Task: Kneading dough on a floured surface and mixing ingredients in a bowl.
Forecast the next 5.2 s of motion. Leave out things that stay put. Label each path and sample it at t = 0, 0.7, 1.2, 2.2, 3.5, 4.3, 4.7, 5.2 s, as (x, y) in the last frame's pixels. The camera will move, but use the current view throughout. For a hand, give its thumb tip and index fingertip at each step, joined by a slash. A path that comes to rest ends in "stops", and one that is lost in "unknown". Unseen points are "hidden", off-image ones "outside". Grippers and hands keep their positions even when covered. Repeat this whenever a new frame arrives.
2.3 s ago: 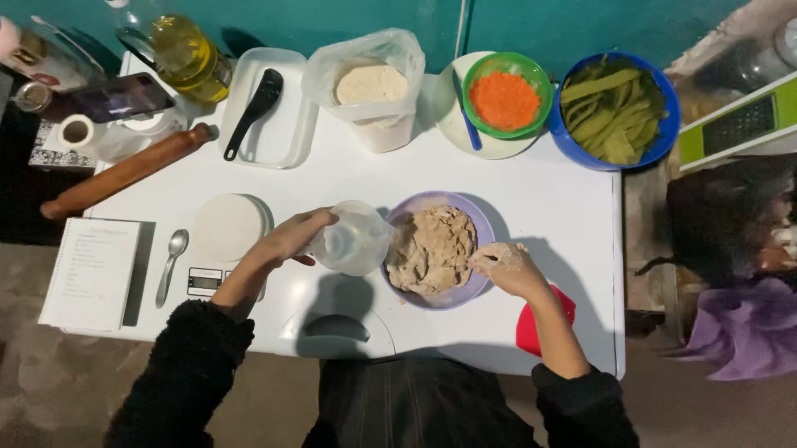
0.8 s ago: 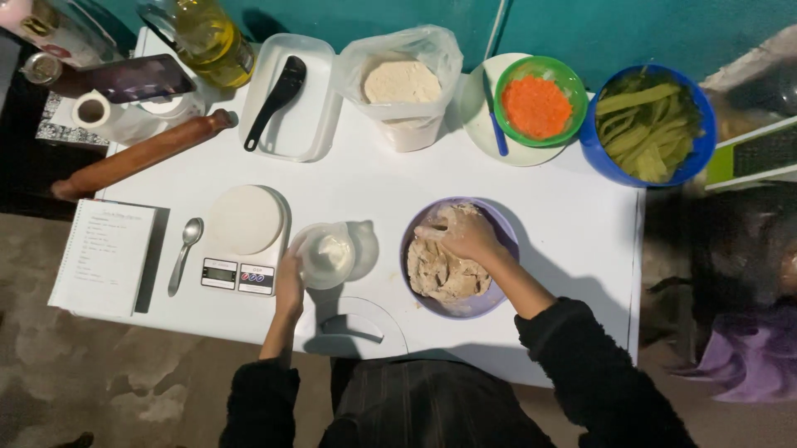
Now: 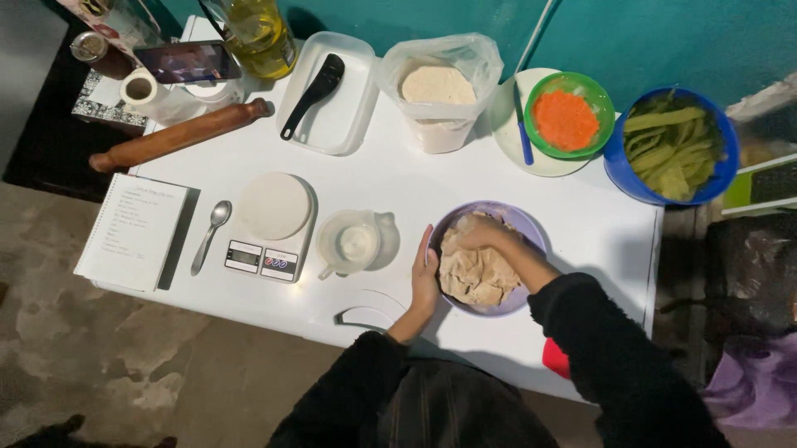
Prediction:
purple mixing bowl: (488, 259) (500, 277) (497, 271) (494, 267) (486, 271) (495, 257) (498, 261) (498, 269)
lump of beige dough: (479, 264) (492, 280) (500, 268) (491, 270) (483, 275) (494, 264) (495, 264) (494, 272)
left hand: (432, 246)/(429, 225) (465, 220)/(475, 215) (470, 219)/(480, 214) (463, 212)/(475, 207) (458, 210)/(471, 209) (464, 203)/(477, 199) (462, 212)/(473, 205) (442, 248)/(446, 233)
right hand: (451, 246)/(454, 231) (488, 272)/(469, 248) (500, 273)/(507, 248) (471, 273)/(473, 275) (473, 271)/(455, 245) (467, 276)/(459, 254) (469, 269)/(466, 254) (473, 242)/(493, 240)

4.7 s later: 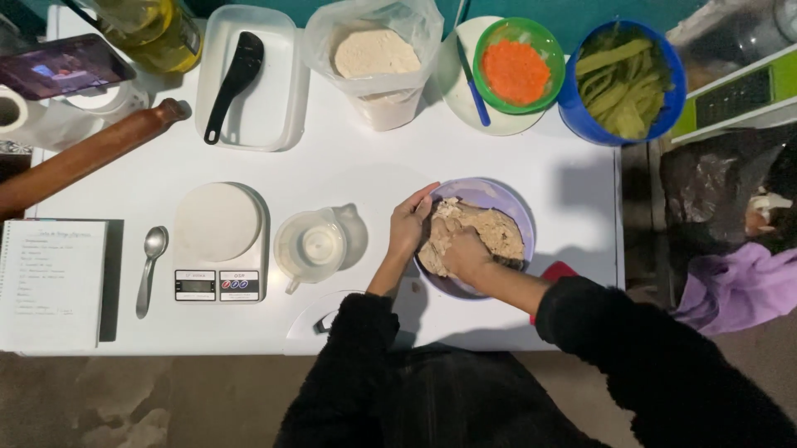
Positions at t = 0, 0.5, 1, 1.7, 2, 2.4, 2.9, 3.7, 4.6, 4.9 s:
lump of beige dough: (471, 239) (472, 248) (460, 253) (461, 239) (465, 230) (476, 247) (457, 258) (455, 245) (462, 239) (471, 249)
left hand: (430, 196)/(440, 185) (416, 239)/(418, 221) (433, 186)/(446, 184) (441, 181)/(451, 174) (439, 183)/(449, 176) (431, 260)/(417, 239) (429, 184)/(444, 180) (428, 185)/(439, 176) (418, 203)/(422, 191) (420, 193)/(431, 188)
right hand: (446, 250)/(439, 234) (447, 224)/(465, 215) (457, 250)/(431, 230) (453, 277)/(455, 274) (452, 267)/(448, 261) (479, 269)/(462, 239) (437, 256)/(418, 229) (454, 265)/(457, 265) (440, 205)/(439, 204) (472, 253)/(442, 224)

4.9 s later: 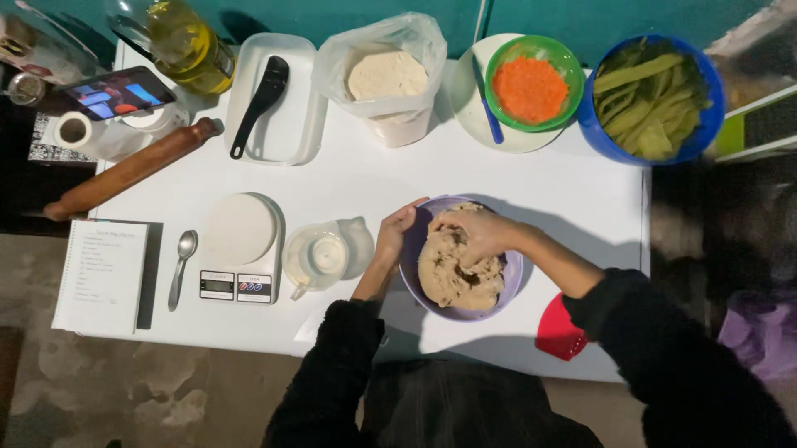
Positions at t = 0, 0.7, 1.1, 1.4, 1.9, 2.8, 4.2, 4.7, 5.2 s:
purple mixing bowl: (462, 258) (466, 231) (472, 246) (473, 246) (463, 242) (472, 247) (468, 249) (472, 240) (463, 242)
lump of beige dough: (460, 263) (464, 229) (474, 248) (463, 252) (474, 252) (466, 246) (464, 242) (465, 243) (469, 257)
left hand: (415, 205)/(428, 199) (406, 210)/(413, 197) (417, 228)/(413, 215) (418, 211)/(428, 199) (410, 198)/(424, 191) (415, 217)/(424, 204) (412, 211)/(423, 199) (414, 211)/(424, 197) (420, 197)/(430, 190)
right hand: (460, 268)/(431, 237) (441, 252)/(445, 253) (483, 250)/(495, 230) (441, 227)/(447, 217) (472, 288)/(463, 256) (451, 228)/(460, 210) (428, 254)/(431, 240) (443, 208)/(460, 202) (476, 283)/(462, 242)

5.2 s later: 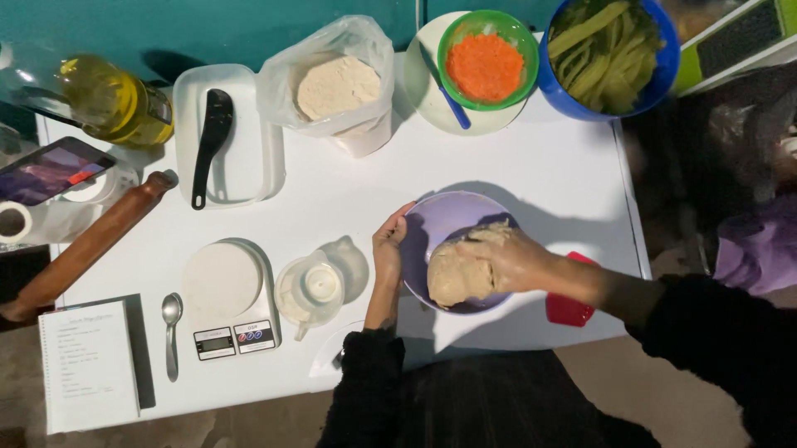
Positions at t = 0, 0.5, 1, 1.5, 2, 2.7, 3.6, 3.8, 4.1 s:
purple mixing bowl: (458, 251) (460, 246) (473, 254) (483, 261) (478, 248) (473, 264) (470, 244) stops
lump of beige dough: (468, 266) (462, 244) (467, 256) (476, 266) (477, 253) (481, 265) (470, 252) (467, 241) (466, 243)
left hand: (405, 215)/(413, 204) (400, 212)/(408, 199) (413, 225)/(420, 210) (428, 217)/(435, 208) (419, 215)/(422, 204) (417, 253)/(409, 236) (409, 216)/(415, 204) (411, 216)/(417, 203) (414, 220)/(420, 206)
right hand: (481, 292)/(458, 253) (444, 266)/(447, 265) (437, 272)/(440, 216) (447, 270)/(441, 240) (466, 287)/(454, 270) (493, 257)/(511, 229) (471, 282)/(474, 276) (446, 264)/(447, 260) (465, 282)/(437, 268)

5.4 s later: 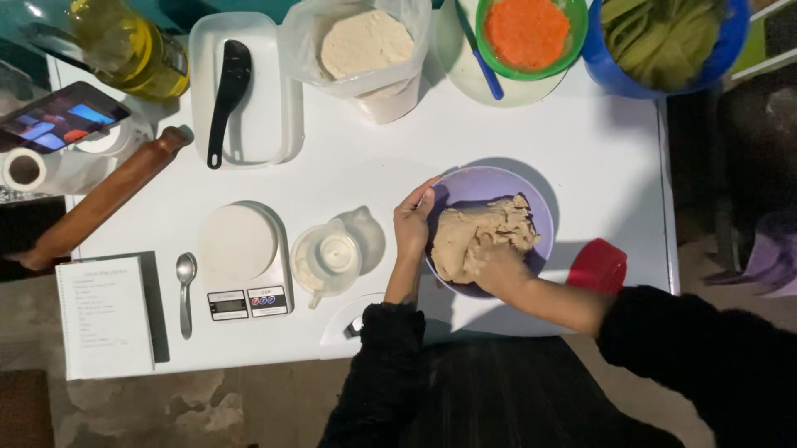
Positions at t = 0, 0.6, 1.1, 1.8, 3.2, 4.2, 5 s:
purple mixing bowl: (489, 231) (479, 244) (494, 249) (500, 248) (507, 257) (498, 245) (502, 234)
lump of beige dough: (481, 238) (473, 250) (479, 253) (487, 249) (492, 258) (481, 239) (493, 233)
left hand: (435, 189)/(441, 181) (418, 224)/(418, 207) (426, 210)/(437, 195) (439, 216)/(446, 200) (430, 263)/(425, 219) (427, 221)/(433, 194) (447, 189)/(457, 176)
right hand: (481, 270)/(480, 261) (495, 277)/(483, 237) (473, 246)/(460, 225) (457, 254)/(455, 227) (470, 214)/(457, 195) (460, 239)/(466, 214) (472, 252)/(465, 222)

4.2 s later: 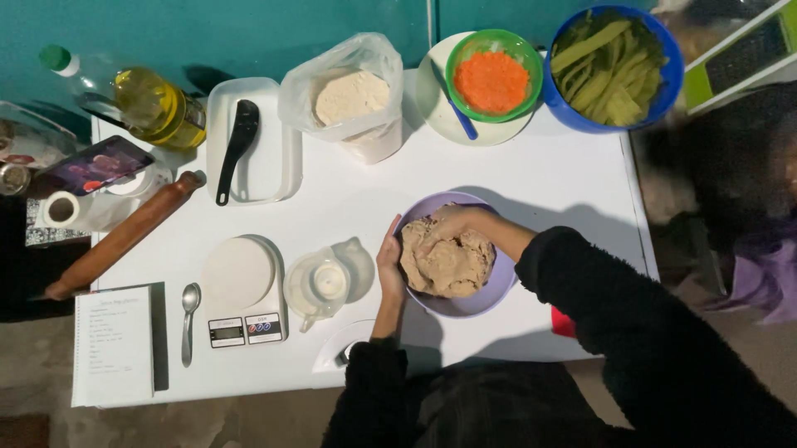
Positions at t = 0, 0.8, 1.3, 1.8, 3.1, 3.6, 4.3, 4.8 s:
purple mixing bowl: (456, 254) (460, 245) (455, 255) (442, 245) (453, 255) (455, 258) (449, 258) (456, 267)
lump of beige dough: (447, 256) (456, 249) (453, 256) (426, 253) (446, 259) (458, 263) (446, 257) (450, 268)
left hand: (389, 235)/(397, 214) (408, 210)/(417, 199) (400, 259)/(395, 239) (398, 187)/(418, 182) (391, 258)/(395, 233) (418, 212)/(427, 203) (417, 210)/(426, 200) (417, 222)/(422, 212)
right hand: (426, 255)/(433, 236) (439, 268)/(431, 242) (453, 260)/(449, 230) (421, 252)/(402, 221) (420, 249)/(426, 231) (469, 271)/(438, 246) (417, 281)/(406, 253) (436, 289)/(433, 281)

